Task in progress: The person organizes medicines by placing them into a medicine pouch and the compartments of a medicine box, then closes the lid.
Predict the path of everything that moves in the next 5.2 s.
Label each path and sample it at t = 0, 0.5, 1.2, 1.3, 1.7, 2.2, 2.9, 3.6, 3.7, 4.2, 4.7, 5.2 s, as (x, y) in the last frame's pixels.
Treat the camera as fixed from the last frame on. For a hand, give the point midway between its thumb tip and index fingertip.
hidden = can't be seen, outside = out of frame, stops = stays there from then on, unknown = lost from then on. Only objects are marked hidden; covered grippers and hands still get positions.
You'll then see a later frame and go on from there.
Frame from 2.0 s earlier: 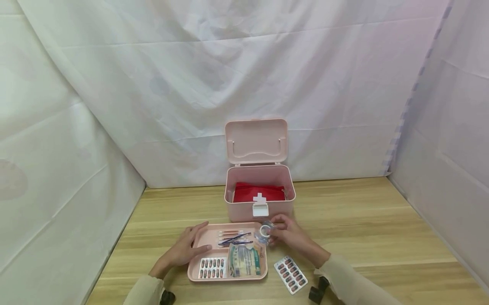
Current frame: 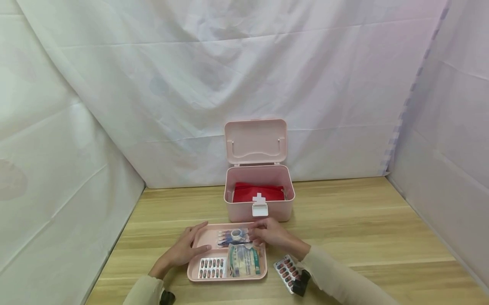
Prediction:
blister pack of capsules: (288, 273) (288, 273) (288, 273) (288, 273) (288, 273) (290, 274) (289, 261) (285, 257) (282, 255) (263, 252) (243, 251) (225, 258)
right hand: (249, 233) (259, 231) (279, 242) (281, 243) (285, 252) (285, 265) (288, 256) (285, 247) (284, 246) (270, 246) (250, 246) (228, 252)

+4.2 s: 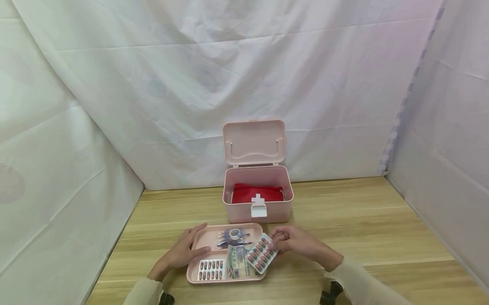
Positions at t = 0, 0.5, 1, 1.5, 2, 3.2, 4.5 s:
blister pack of capsules: (262, 253) (242, 253) (224, 259) (214, 263) (211, 266) stops
left hand: (207, 238) (207, 238) (208, 238) (207, 238) (207, 237) (206, 237) (198, 245)
right hand: (269, 247) (248, 247) (227, 254) (216, 260) (212, 265) (246, 245) (261, 247)

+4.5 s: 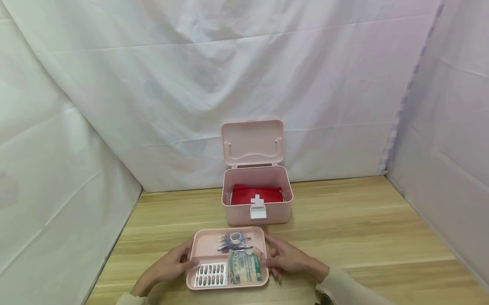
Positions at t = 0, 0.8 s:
pink compartment tray: (228, 257) (232, 245)
left hand: (197, 248) (189, 238)
right hand: (260, 249) (276, 241)

